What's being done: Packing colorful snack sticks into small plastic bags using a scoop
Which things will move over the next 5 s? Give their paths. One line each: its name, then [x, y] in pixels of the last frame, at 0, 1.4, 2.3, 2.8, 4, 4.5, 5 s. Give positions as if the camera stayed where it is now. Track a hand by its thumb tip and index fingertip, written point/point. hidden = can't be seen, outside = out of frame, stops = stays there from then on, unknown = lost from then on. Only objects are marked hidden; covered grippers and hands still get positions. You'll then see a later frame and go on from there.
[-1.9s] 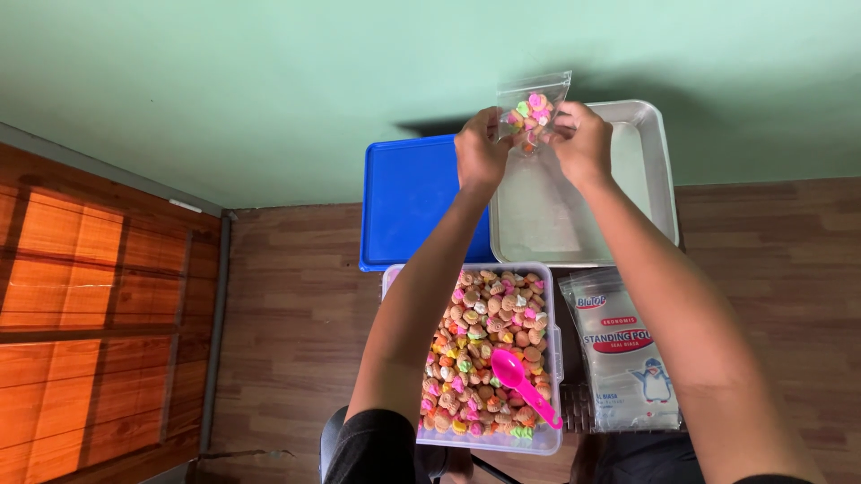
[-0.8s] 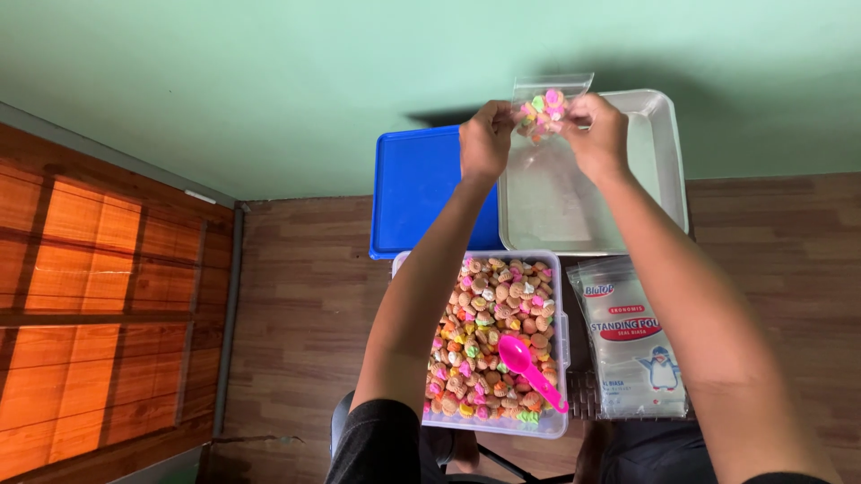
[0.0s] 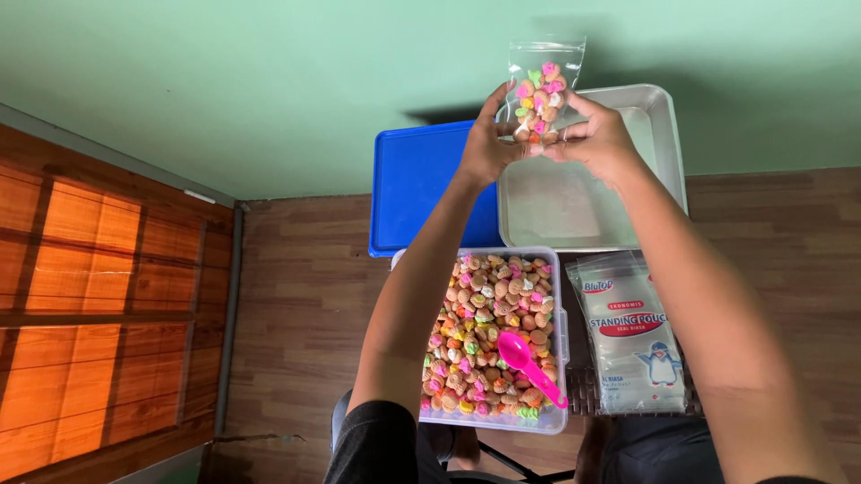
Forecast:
clear zip bag filled with colorful snacks: [541, 97] [529, 102] [530, 140] [532, 203] stops
small clear zip bag: hidden hidden hidden hidden hidden [570, 301] [565, 330]
left hand: [538, 153]/[512, 83] [507, 137]/[493, 98] [513, 129]/[498, 115] [488, 126]/[470, 117] [417, 368]/[415, 358] [418, 379]/[415, 366] [430, 379]/[423, 366]
right hand: [551, 155]/[561, 92] [554, 125]/[562, 107] [554, 129]/[570, 126] [592, 133]/[595, 127] [551, 350]/[572, 316] [548, 332]/[559, 317] [595, 352]/[601, 346]

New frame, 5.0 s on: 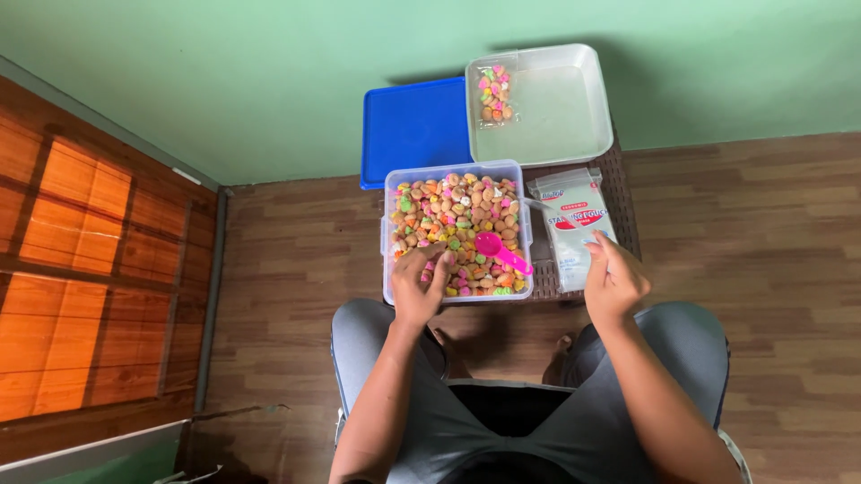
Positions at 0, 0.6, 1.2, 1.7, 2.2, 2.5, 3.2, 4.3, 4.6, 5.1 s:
small clear zip bag: [565, 225] [558, 228] [547, 251] [551, 252] [553, 255] [551, 252] [560, 240] [572, 252] stops
left hand: [450, 257]/[445, 247] [499, 216]/[501, 208] [496, 236]/[494, 229] [507, 242]/[498, 225] [508, 246]/[502, 229] [515, 242]/[488, 209] [570, 285]/[559, 267] [554, 284]/[541, 296] [553, 284]/[538, 303] [554, 288]/[533, 308]
right hand: [589, 240]/[594, 233] [608, 223]/[596, 220] [589, 276]/[578, 267] [593, 275]/[588, 280] [592, 277]/[584, 277] [575, 276]/[573, 284] [564, 276]/[565, 287] [558, 284]/[561, 294] [562, 281]/[567, 295] [561, 287]/[572, 305]

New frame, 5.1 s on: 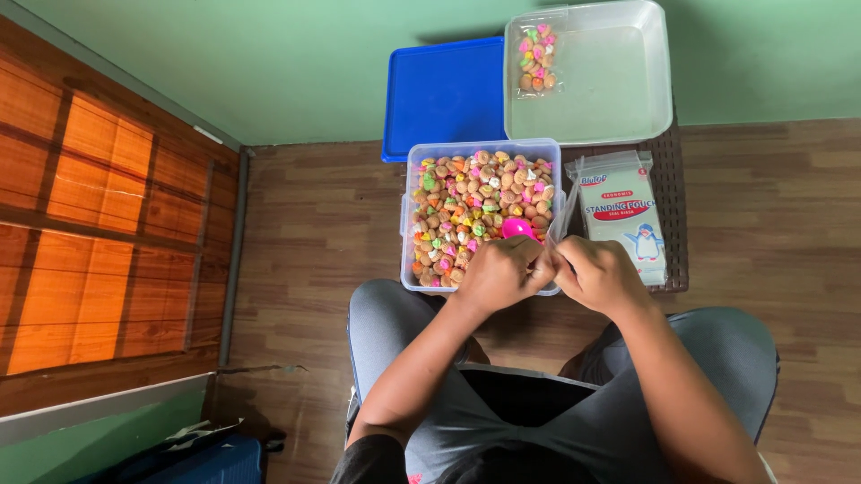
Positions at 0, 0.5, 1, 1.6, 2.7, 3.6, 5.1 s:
small clear zip bag: [564, 212] [571, 210] [567, 208] [521, 223] [507, 216] [505, 215] [475, 229]
left hand: [547, 249]/[526, 271] [551, 246]/[533, 269] [540, 245]/[531, 262] [493, 215]/[530, 199] [464, 223]/[509, 178] [453, 228]/[506, 177] [394, 197]/[466, 159]
right hand: [555, 247]/[567, 266] [582, 237]/[586, 251] [579, 232]/[576, 246] [537, 250]/[530, 258] [530, 262]/[514, 242] [523, 269]/[513, 261] [490, 286]/[484, 274]

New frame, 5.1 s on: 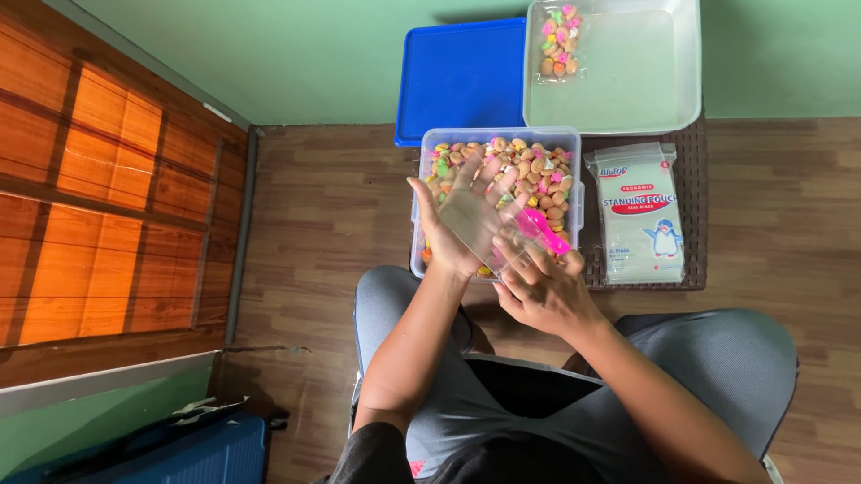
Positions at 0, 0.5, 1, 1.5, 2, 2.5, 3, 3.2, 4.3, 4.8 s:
small clear zip bag: [487, 219] [496, 231] [510, 217] [526, 204] [513, 217] [492, 224] [506, 225] [504, 225] [505, 218] [518, 214]
left hand: [405, 184]/[480, 147] [402, 198]/[481, 149] [425, 178]/[503, 151] [485, 177]/[503, 169] [449, 190]/[516, 156] [403, 196]/[485, 151] [421, 198]/[500, 157] [425, 201]/[502, 157] [449, 191]/[494, 154] [480, 201]/[511, 162]
right hand: [500, 278]/[496, 265] [499, 300]/[501, 245] [484, 306]/[511, 280] [493, 296]/[490, 276] [491, 311]/[521, 289] [497, 291]/[517, 267] [500, 280]/[496, 251] [488, 293]/[492, 253] [490, 278]/[486, 243] [501, 269]/[499, 236]

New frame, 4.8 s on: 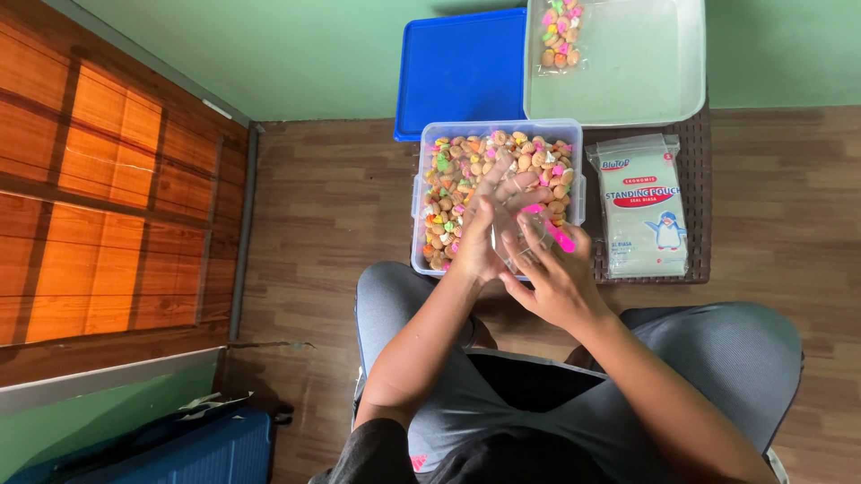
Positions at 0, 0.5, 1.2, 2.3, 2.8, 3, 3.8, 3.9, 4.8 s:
small clear zip bag: [517, 211] [534, 191] [541, 192] [532, 225] [516, 210] [482, 198] [435, 179] [436, 176] [444, 186]
pink plastic scoop: [549, 227] [549, 227] [549, 227] [549, 227] [549, 227] [549, 227] [545, 226] [549, 219] [554, 181]
left hand: [479, 199]/[509, 159] [485, 186]/[461, 137] [503, 194]/[496, 159] [555, 246]/[567, 193] [542, 237]/[529, 177] [525, 223]/[500, 160] [468, 216]/[446, 147] [470, 211]/[448, 145] [471, 218]/[458, 149]
right hand: [501, 267]/[498, 233] [570, 247]/[568, 196] [593, 220]/[580, 183] [559, 258]/[541, 218] [585, 231]/[576, 213] [568, 231]/[566, 212] [557, 232]/[566, 237] [567, 226]/[568, 228] [579, 178]/[576, 162]

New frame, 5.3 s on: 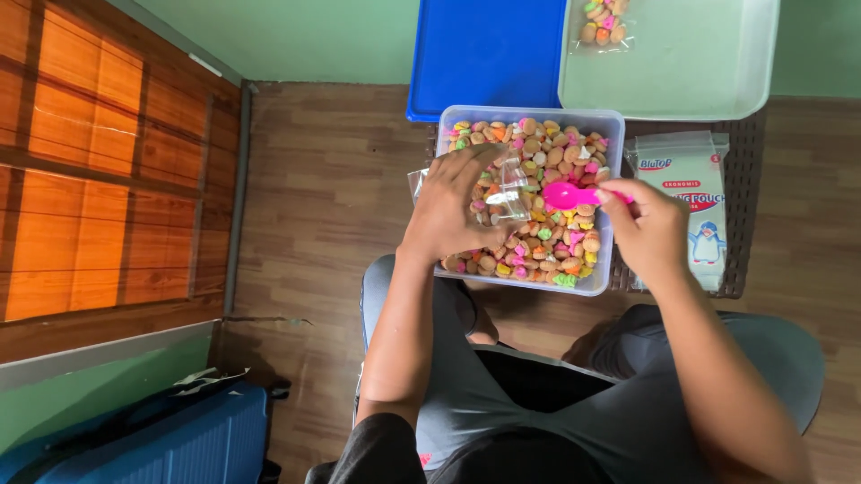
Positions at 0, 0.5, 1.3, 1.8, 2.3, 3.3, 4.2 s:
small clear zip bag: [482, 190] [486, 195] [499, 199] [519, 210] [527, 214] [527, 217] [490, 196]
pink plastic scoop: [583, 196] [572, 203] [602, 199] [567, 219] [596, 223] [559, 233] [614, 185]
small round tan snack: hidden [544, 204] [562, 201] [534, 214] [561, 225] hidden hidden
left hand: [519, 232]/[506, 151] [517, 236]/[513, 154] [524, 239]/[527, 159] [550, 245]/[551, 171] [563, 253]/[561, 176] [573, 264]/[561, 180] [515, 228]/[515, 159]
right hand: [605, 190]/[601, 185] [596, 196]/[590, 196] [640, 196]/[640, 185] [583, 224]/[585, 203] [623, 207]/[627, 190] [581, 227]/[576, 223] [639, 189]/[648, 179]

